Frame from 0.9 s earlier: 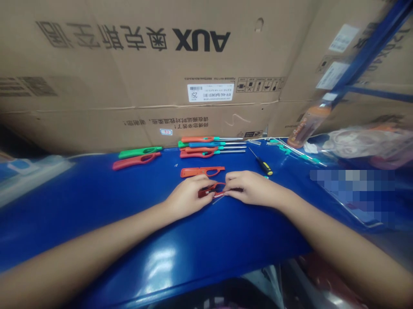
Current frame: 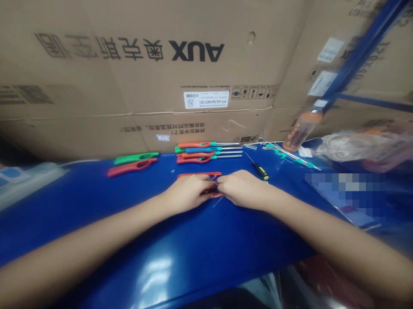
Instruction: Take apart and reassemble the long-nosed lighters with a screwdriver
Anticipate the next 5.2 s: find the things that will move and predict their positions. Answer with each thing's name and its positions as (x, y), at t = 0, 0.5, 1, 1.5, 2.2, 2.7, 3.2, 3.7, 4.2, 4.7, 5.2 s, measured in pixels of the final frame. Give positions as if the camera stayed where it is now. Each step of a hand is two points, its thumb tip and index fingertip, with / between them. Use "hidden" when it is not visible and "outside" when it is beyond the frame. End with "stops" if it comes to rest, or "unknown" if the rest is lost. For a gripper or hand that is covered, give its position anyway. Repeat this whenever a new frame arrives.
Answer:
orange lighter body with metal nozzle: (215, 192) (222, 192) (225, 190) (224, 193) (224, 192) (225, 192) (223, 193) (221, 194) (219, 195) (218, 195) (222, 194)
teal plastic trigger: hidden hidden hidden hidden hidden hidden (232, 184) (226, 190) (224, 191) stops
teal nozzle collar: (265, 183) (267, 184) (273, 187) (274, 187) (275, 189) (276, 188) (275, 188) (275, 189) (274, 189) (267, 183) (269, 184)
left hand: (213, 195)/(217, 189) (216, 192)/(223, 184) (216, 189)/(220, 186) (215, 189)/(219, 188) (215, 190)/(219, 187) (215, 195)/(222, 188) (216, 197)/(221, 189) (216, 198)/(220, 191) (218, 199)/(219, 192) (218, 201)/(223, 189) (222, 196)/(224, 192)
right hand: (224, 191)/(226, 195) (272, 149)/(269, 148) (258, 155)/(251, 149) (257, 156)/(258, 151) (275, 154)/(276, 150) (271, 157)/(273, 155) (241, 184)/(241, 189) (233, 192)/(234, 197) (232, 193)/(231, 196) (231, 199)/(230, 197) (236, 198)/(230, 184)

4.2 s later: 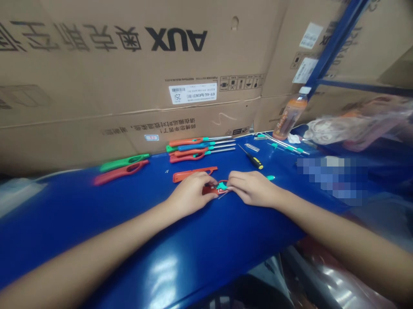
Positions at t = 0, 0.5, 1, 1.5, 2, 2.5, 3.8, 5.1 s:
orange lighter body with metal nozzle: (217, 190) (217, 190) (220, 188) (223, 187) (223, 185) (224, 186) (211, 194) (211, 195)
teal plastic trigger: (222, 185) (221, 188) (222, 188) (223, 187) (221, 184) (222, 185) (215, 190) (214, 192)
small silver lever strip: (252, 147) (252, 147) (252, 147) (252, 147) (252, 147) (253, 146) (209, 189) (199, 194)
teal nozzle collar: (270, 178) (264, 172) (266, 173) (267, 174) (265, 172) (268, 173) (264, 178) (261, 179)
left hand: (217, 194)/(218, 187) (218, 196)/(221, 184) (220, 191)/(222, 187) (220, 188)/(223, 182) (218, 183)/(220, 177) (217, 182)/(222, 177) (206, 189)/(211, 185) (207, 195)/(201, 199)
right hand: (230, 187)/(229, 190) (230, 193)/(228, 191) (235, 191)/(228, 178) (230, 194)/(224, 182) (269, 146)/(271, 141) (253, 146)/(252, 147) (217, 191)/(221, 191) (216, 191)/(218, 192)

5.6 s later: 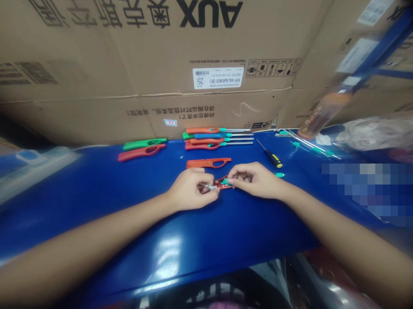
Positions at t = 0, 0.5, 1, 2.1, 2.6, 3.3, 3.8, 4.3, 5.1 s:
small silver lever strip: (210, 186) (217, 181) (217, 180) (217, 182) (218, 182) (219, 183) (221, 185) (219, 184) (213, 185)
left hand: (216, 189)/(203, 193) (220, 186)/(218, 181) (222, 183)/(218, 181) (223, 187)/(219, 184) (224, 186)/(218, 185) (224, 187)/(217, 187) (225, 188)/(218, 187) (224, 188)/(217, 187) (219, 188)/(214, 186)
right hand: (228, 182)/(230, 184) (228, 183)/(228, 184) (228, 182)/(228, 183) (227, 182)/(227, 185) (226, 183)/(226, 185) (227, 184)/(227, 187) (229, 182)/(226, 185) (226, 183)/(225, 186) (232, 187)/(221, 174)

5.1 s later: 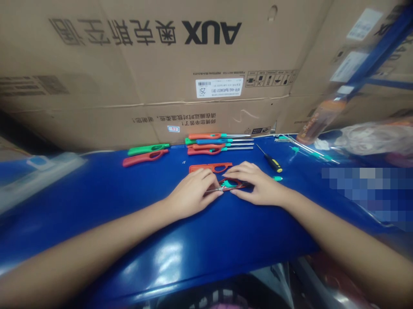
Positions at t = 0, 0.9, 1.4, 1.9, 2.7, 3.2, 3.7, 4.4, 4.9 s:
teal nozzle collar: (277, 179) (283, 182) (284, 181) (288, 185) (288, 184) (287, 183) hidden hidden hidden
left hand: (222, 193)/(217, 190) (214, 186)/(217, 185) (214, 188)/(215, 190) (207, 190)/(215, 190) (214, 193)/(220, 187) (214, 192)/(221, 189) (208, 189)/(213, 184) (213, 190)/(222, 184) (201, 174)/(205, 170)
right hand: (234, 191)/(224, 179) (235, 190)/(225, 183) (234, 188)/(225, 183) (235, 189)/(226, 186) (238, 203)/(221, 189) (239, 206)/(222, 190) (242, 184)/(233, 179) (243, 183)/(245, 184) (246, 182)/(250, 184)

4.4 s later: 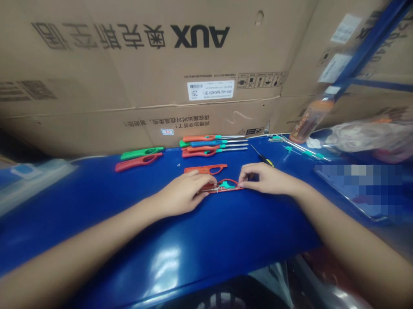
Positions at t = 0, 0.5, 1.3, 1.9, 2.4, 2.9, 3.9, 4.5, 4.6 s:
orange lighter casing half: (205, 169) (205, 171) (219, 177) (219, 184) (218, 184) (219, 184) (217, 185) (214, 184) (215, 181)
teal nozzle collar: hidden hidden hidden hidden hidden (280, 179) (273, 177) (272, 172) (274, 174)
left hand: (207, 193)/(216, 187) (195, 176)/(199, 173) (210, 181)/(212, 173) (204, 191)/(208, 184) (205, 192)/(209, 184) (206, 193)/(210, 185) (204, 194)/(204, 189) (213, 192)/(208, 190) (215, 190)/(209, 189)
right hand: (237, 184)/(239, 185) (240, 183)/(244, 185) (232, 181)/(224, 170) (230, 190)/(224, 180) (230, 189)/(223, 180) (230, 190)/(224, 180) (228, 192)/(222, 182) (229, 185)/(223, 181) (229, 183)/(224, 181)

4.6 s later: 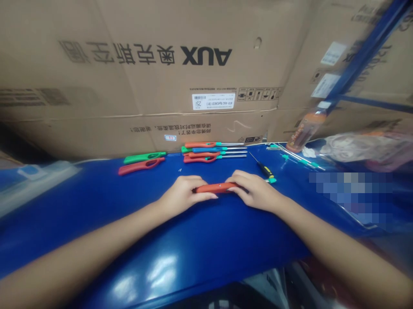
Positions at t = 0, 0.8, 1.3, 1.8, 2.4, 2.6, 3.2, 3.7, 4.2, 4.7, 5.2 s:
orange lighter body with metal nozzle: (221, 189) (221, 198) (219, 186) (211, 173) (215, 184) (216, 186) (215, 189) (223, 188) stops
orange lighter casing half: (216, 186) (217, 195) (213, 185) (205, 173) (210, 183) (209, 186) (209, 188) (217, 187) stops
teal plastic trigger: hidden hidden hidden hidden (212, 183) (213, 186) (213, 191) (223, 188) stops
teal nozzle collar: (272, 181) (283, 191) (280, 179) (253, 165) (231, 182) (230, 184) (229, 187) (239, 187) stops
black and yellow screwdriver: (264, 169) (264, 169) (264, 169) (264, 169) (264, 169) (264, 169) (264, 169) (264, 169) (264, 169) (269, 158) (258, 148)
left hand: (216, 195)/(209, 194) (215, 205)/(219, 197) (211, 196)/(212, 190) (200, 180)/(203, 177) (205, 189)/(209, 182) (210, 192)/(207, 195) (218, 195)/(208, 201) (211, 186)/(213, 185) (183, 166)/(185, 164) (177, 171)/(178, 169) (178, 170)/(178, 168)
right hand: (230, 189)/(224, 187) (228, 200)/(221, 197) (234, 188)/(233, 185) (247, 173)/(246, 163) (233, 184)/(230, 181) (234, 186)/(231, 183) (233, 188)/(230, 187) (242, 179)/(238, 178) (255, 168)/(268, 162) (265, 160)/(271, 164) (258, 149)/(260, 156)

